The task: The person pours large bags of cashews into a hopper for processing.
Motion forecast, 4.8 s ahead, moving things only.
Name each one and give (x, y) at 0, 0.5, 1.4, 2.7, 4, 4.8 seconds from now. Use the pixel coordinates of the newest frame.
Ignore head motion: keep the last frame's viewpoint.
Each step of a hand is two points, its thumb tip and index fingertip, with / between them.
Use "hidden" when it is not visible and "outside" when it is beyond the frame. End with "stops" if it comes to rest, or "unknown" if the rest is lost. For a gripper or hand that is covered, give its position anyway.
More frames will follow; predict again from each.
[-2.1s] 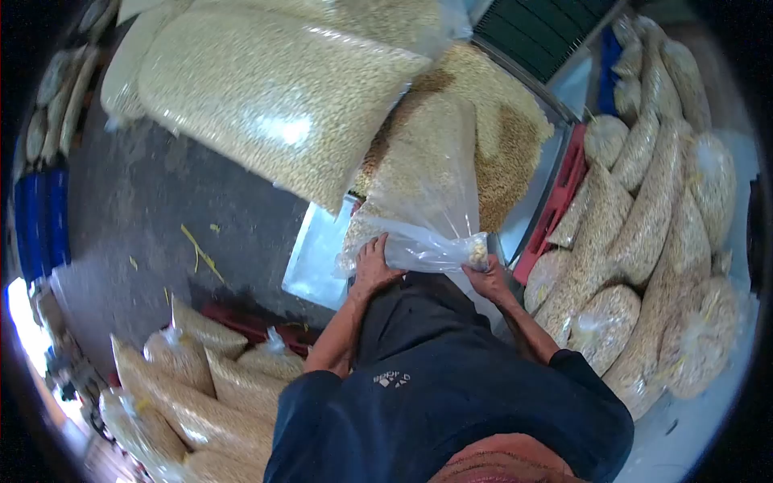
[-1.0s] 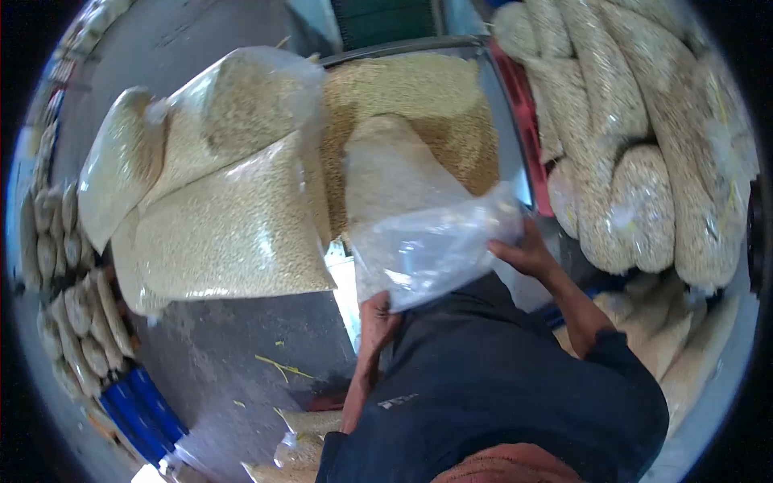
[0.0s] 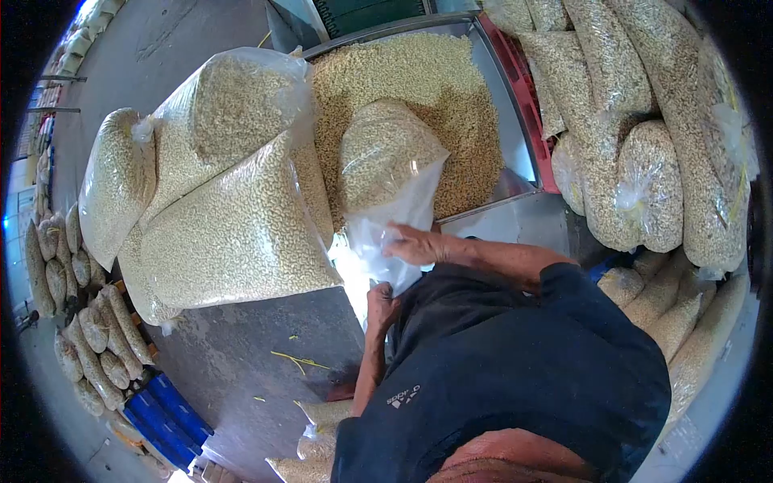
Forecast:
clear plastic cashew bag: (386, 193) (375, 203) (485, 261) (492, 233) hidden hidden
left hand: (396, 293)/(389, 298) (409, 291)/(391, 280) (454, 337)/(457, 323) (400, 332)/(377, 304) unknown
right hand: (383, 251)/(377, 244) (409, 269)/(421, 279) (657, 225)/(632, 261) (639, 178)/(613, 192) unknown

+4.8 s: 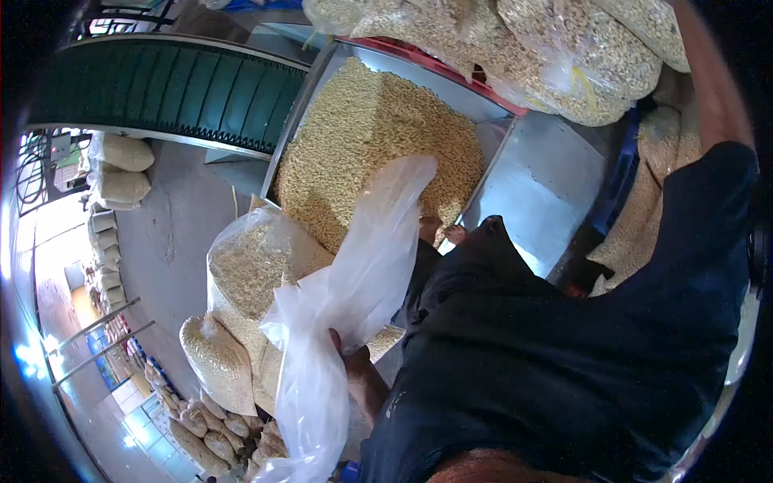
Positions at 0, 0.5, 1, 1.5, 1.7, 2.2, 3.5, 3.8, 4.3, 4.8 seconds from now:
clear plastic cashew bag: hidden (247, 359) (271, 312) (268, 407) (299, 427) (410, 481) outside outside outside outside

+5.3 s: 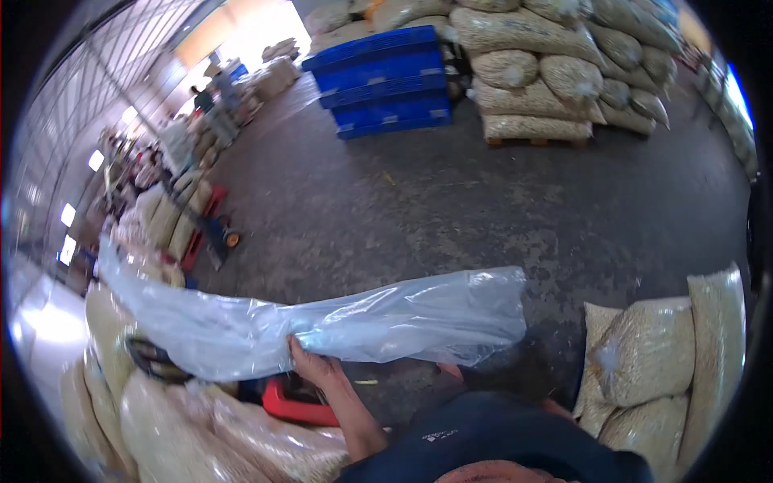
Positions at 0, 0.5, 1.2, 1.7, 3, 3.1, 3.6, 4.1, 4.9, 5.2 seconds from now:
clear plastic cashew bag: (320, 326) (287, 227) (272, 154) (386, 102) (390, 105) (387, 104) (365, 125) stops
left hand: (290, 334)/(292, 324) (279, 201)/(275, 208) (311, 133)/(303, 137) (382, 101)/(384, 97) (363, 86)/(359, 92) (363, 88)/(360, 94) (371, 111)/(366, 119) (390, 132)/(390, 142) (362, 180)/(363, 192) (384, 184)/(386, 197)
right hand: (534, 413)/(531, 405) (501, 316)/(500, 316) (457, 139)/(461, 140) (385, 102)/(385, 100) (408, 96)/(409, 100) (398, 98)/(401, 101) (380, 110)/(384, 111) (368, 137)/(371, 133) (336, 171)/(341, 170) (349, 172)/(354, 171)

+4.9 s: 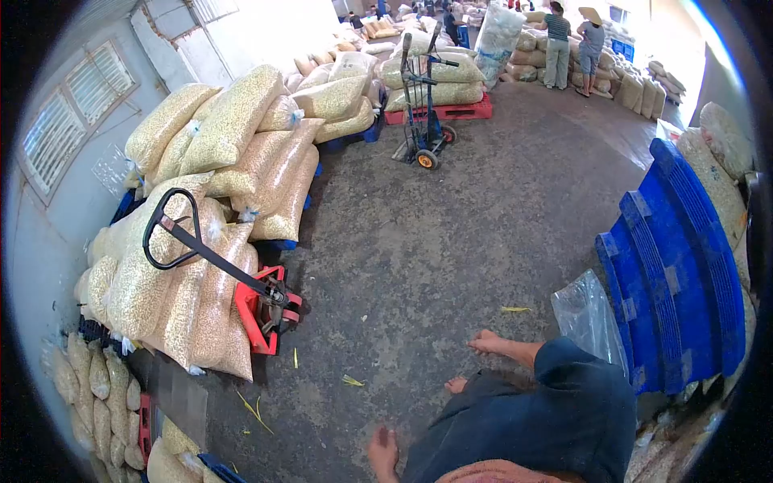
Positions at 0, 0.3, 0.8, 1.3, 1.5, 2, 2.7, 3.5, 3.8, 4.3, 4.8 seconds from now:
left hand: (392, 429)/(382, 425) (383, 457)/(376, 452) outside outside outside unknown
right hand: (467, 344)/(474, 348) (459, 371)/(466, 376) (475, 428)/(481, 436) (443, 461)/(448, 460) outside outside outside unknown

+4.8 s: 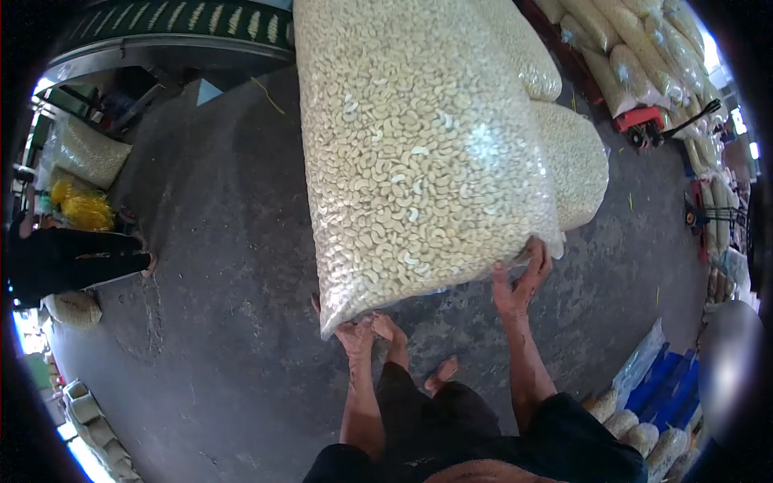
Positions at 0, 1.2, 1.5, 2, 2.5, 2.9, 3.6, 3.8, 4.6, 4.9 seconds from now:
large full bag of cashews: (417, 151) (412, 101) (403, 69) (411, 52) (410, 58) (411, 63) (392, 43) (388, 45) (364, 17) (364, 17)
left hand: (366, 315)/(323, 296) (324, 215)/(270, 230) (294, 121)/(238, 143) (325, 117)/(308, 105) (310, 111)/(286, 116) (321, 83)/(284, 85) (343, 75)/(320, 78) (327, 84)/(309, 88) (439, 148)/(402, 140) (578, 254)/(552, 232)
right hand: (499, 262)/(530, 239) (554, 151)/(565, 129) (546, 71)/(557, 60) (498, 69)/(519, 55) (509, 90)/(535, 93) (520, 77)/(533, 72) (511, 62)/(526, 53) (502, 63)/(520, 52) (603, 364)/(600, 366) (653, 329)/(650, 328)

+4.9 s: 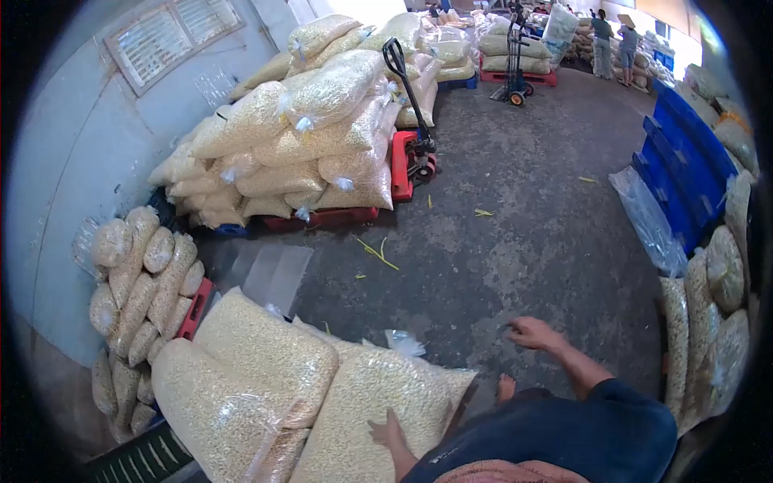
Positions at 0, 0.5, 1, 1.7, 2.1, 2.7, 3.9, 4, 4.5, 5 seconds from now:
small dark-handled knife: (221, 116) (221, 116) (221, 116) (221, 116) (221, 116) (218, 107) (174, 243) (173, 246) (169, 256) (171, 264)
left hand: (392, 411)/(366, 425) (404, 389)/(366, 411) (378, 370)/(357, 398) (315, 266)/(317, 278) (269, 272)/(273, 273) (226, 267)/(229, 269) (190, 289)/(196, 293) (187, 291)/(193, 295) (192, 288)/(198, 290) (184, 299)/(192, 304)
right hand: (508, 338)/(513, 329) (434, 259)/(439, 256) (366, 212)/(371, 211) (255, 142)/(258, 145) (214, 125)/(218, 117) (211, 115)/(213, 113) (173, 240)/(173, 243) (173, 243)/(173, 246) (169, 255)/(170, 257) (170, 264)/(172, 264)

